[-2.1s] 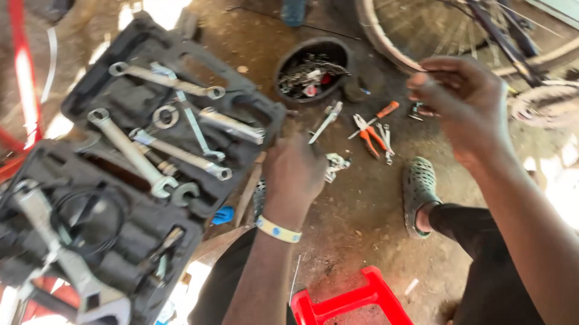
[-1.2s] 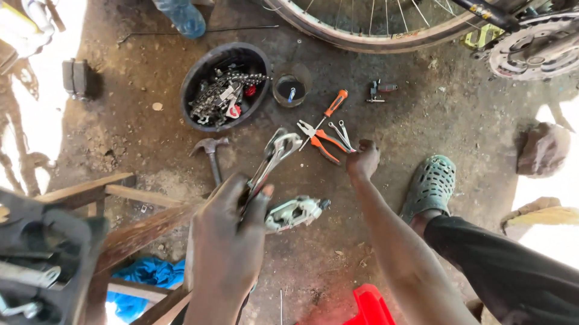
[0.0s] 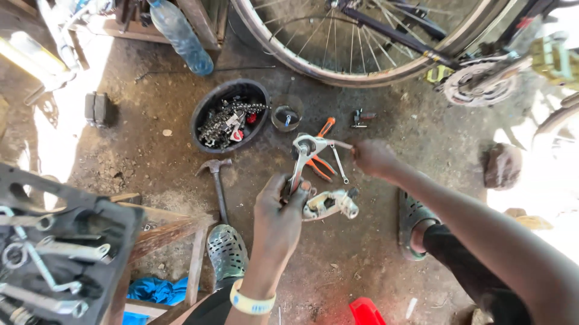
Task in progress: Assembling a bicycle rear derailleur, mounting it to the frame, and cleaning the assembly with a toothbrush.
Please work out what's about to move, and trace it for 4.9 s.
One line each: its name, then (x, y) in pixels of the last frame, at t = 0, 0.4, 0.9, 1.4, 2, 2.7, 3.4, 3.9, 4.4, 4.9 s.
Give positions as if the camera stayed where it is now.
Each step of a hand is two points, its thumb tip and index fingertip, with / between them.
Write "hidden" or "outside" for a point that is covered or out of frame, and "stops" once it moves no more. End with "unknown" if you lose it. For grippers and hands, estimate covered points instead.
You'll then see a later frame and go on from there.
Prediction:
silver rear derailleur: (313, 181) (334, 198) (336, 192) (342, 186) (338, 184) (323, 189) (320, 185) (328, 190) (335, 196) (332, 195)
small silver offset ring wrench: (348, 146) (404, 204) (387, 151) (393, 148) (396, 154) (377, 163) (370, 159) (365, 179) (381, 177) (378, 178)
left hand: (300, 186)/(304, 189) (320, 193)/(330, 198) (329, 193)/(334, 196) (341, 184)/(335, 179) (338, 187)/(341, 162) (322, 188)/(324, 162) (314, 178)/(315, 152) (327, 184)/(330, 164) (332, 196)/(338, 175) (327, 193)/(336, 173)
right hand: (355, 152)/(354, 153) (413, 190)/(404, 205) (342, 171)/(345, 159) (361, 171)/(360, 152) (367, 174)/(365, 156) (372, 169)/(366, 152) (373, 157)/(358, 151) (357, 171)/(352, 176) (366, 178)/(368, 182) (364, 177)/(360, 179)

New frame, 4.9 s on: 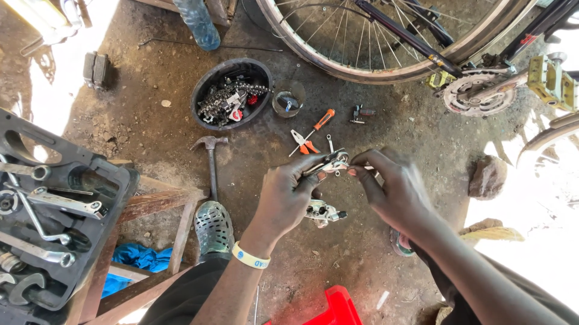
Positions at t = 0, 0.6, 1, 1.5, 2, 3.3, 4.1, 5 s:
silver rear derailleur: (324, 181) (325, 178) (322, 183) (321, 183) (320, 170) (322, 170) (329, 155) (328, 151)
small silver offset ring wrench: (369, 169) (366, 166) (380, 159) (367, 167) (382, 161) (347, 212) (376, 179) (374, 166)
left hand: (319, 178)/(330, 161) (318, 173)/(324, 156) (318, 181)/(326, 165) (319, 173)/(329, 155) (317, 172)/(325, 148) (322, 169)/(322, 143) (334, 168)/(323, 151) (309, 151)/(308, 136)
right hand: (356, 168)/(352, 169) (349, 165)/(349, 166) (350, 166)/(352, 169) (350, 167)/(357, 164) (348, 160)/(357, 154) (330, 201)/(323, 188) (356, 156)/(352, 164) (347, 154)/(348, 155)

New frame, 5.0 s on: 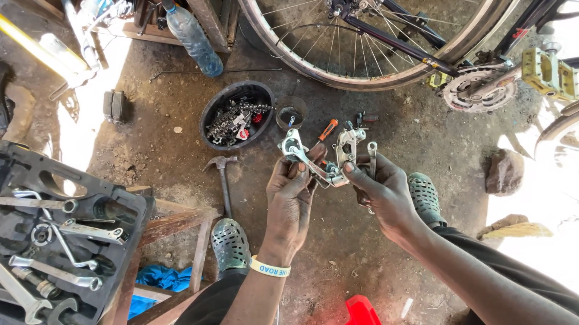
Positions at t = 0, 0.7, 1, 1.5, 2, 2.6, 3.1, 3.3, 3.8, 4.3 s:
silver rear derailleur: (326, 162) (316, 166) (313, 164) (322, 170) (327, 181) (335, 188) (324, 185) (320, 183) (324, 188) (326, 187)
small silver offset ring wrench: (372, 173) (373, 162) (372, 178) (362, 184) (354, 178) (358, 176) (352, 179) stops
left hand: (307, 164)/(305, 150) (326, 187)/(320, 167) (316, 182)/(310, 165) (313, 169)/(308, 162) (314, 174)/(314, 168) (314, 180)/(316, 174) (305, 178)/(303, 172) (306, 177)/(304, 171) (305, 179)/(306, 173) (313, 178)/(314, 172)
right hand: (344, 164)/(346, 164) (377, 156)/(362, 179) (361, 179)/(350, 168) (360, 185)/(353, 186) (359, 178)/(352, 176) (357, 179)/(360, 177) (347, 184)/(351, 175) (340, 199)/(341, 186) (368, 178)/(354, 178) (359, 176)/(356, 180)

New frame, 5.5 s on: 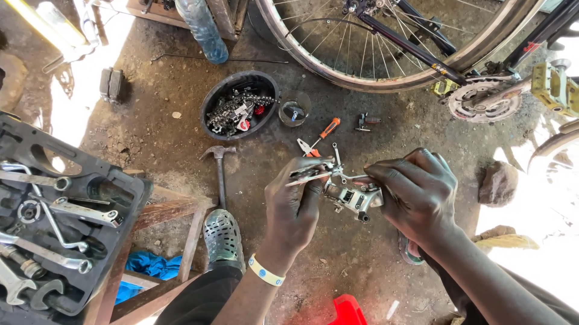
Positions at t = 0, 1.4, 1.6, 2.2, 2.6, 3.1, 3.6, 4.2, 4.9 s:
silver rear derailleur: (337, 186) (335, 186) (335, 186) (340, 177) (322, 174) (325, 176) (296, 164) (323, 186) (327, 200)
small silver offset ring wrench: (361, 177) (353, 183) (352, 182) hidden hidden hidden (408, 138) (363, 175) (360, 179)
left hand: (323, 171)/(325, 175) (318, 171)/(322, 173) (318, 173)/(321, 173) (328, 161)/(332, 152) (308, 160)/(316, 163) (306, 155)/(314, 165) (278, 149)/(299, 153) (314, 178)/(308, 184) (320, 191)/(322, 189)
right hand: (371, 174)/(365, 177) (364, 180)/(356, 185) (360, 179)/(355, 185) (364, 182)/(367, 178) (355, 186)/(350, 189) (354, 195)/(341, 188) (383, 151)/(377, 166) (347, 171)/(347, 174) (356, 176)/(356, 184)

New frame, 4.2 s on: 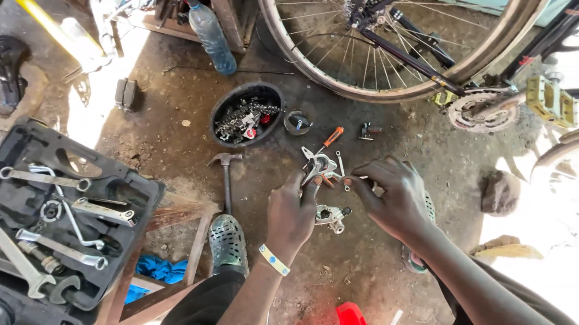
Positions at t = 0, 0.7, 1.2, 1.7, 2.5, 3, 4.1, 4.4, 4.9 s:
silver rear derailleur: (326, 190) (329, 203) (326, 199) (330, 181) (341, 184) (326, 184) (311, 179) stops
small silver offset ring wrench: (364, 179) (361, 182) (360, 181) (349, 162) (378, 158) (387, 154) (329, 213) (333, 224) (357, 192)
left hand: (318, 181)/(312, 187) (323, 194)/(325, 192) (321, 190)/(321, 188) (324, 193)/(324, 183) (350, 186)/(324, 160) (315, 186)/(311, 168) (292, 188)/(287, 167) (294, 184)/(287, 168) (293, 183)/(284, 166)
right hand: (348, 175)/(349, 177) (358, 179)/(357, 187) (351, 180)/(351, 186) (341, 173)/(337, 172) (377, 165)/(365, 177) (361, 167)/(362, 159) (323, 219)/(321, 204) (324, 223)/(317, 202) (343, 200)/(355, 168)

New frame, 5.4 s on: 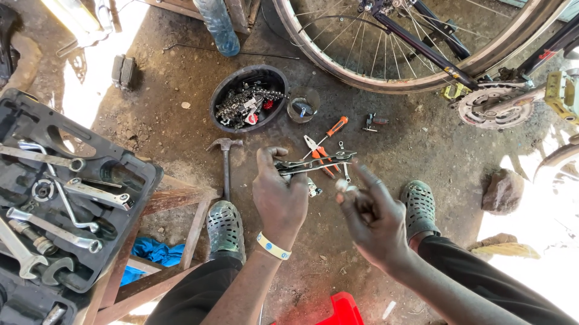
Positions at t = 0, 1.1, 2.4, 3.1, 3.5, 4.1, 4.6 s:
silver rear derailleur: (314, 168) (319, 170) (325, 175) (327, 172) (330, 173) (335, 176) (338, 173)
small silver offset ring wrench: (353, 192) (389, 162) (376, 167) (377, 163) (382, 159) (386, 156) (386, 154)
left hand: (293, 179)/(288, 157) (307, 173)/(292, 152) (325, 169)/(303, 140) (321, 169)/(306, 154) (328, 172)/(318, 158) (331, 177)/(325, 162) (334, 175)/(324, 161)
right hand: (341, 201)/(355, 167) (367, 165)/(362, 165) (357, 180)/(351, 172) (367, 161)/(357, 169) (376, 156)/(359, 168) (376, 154)/(364, 175) (378, 147)/(364, 168)

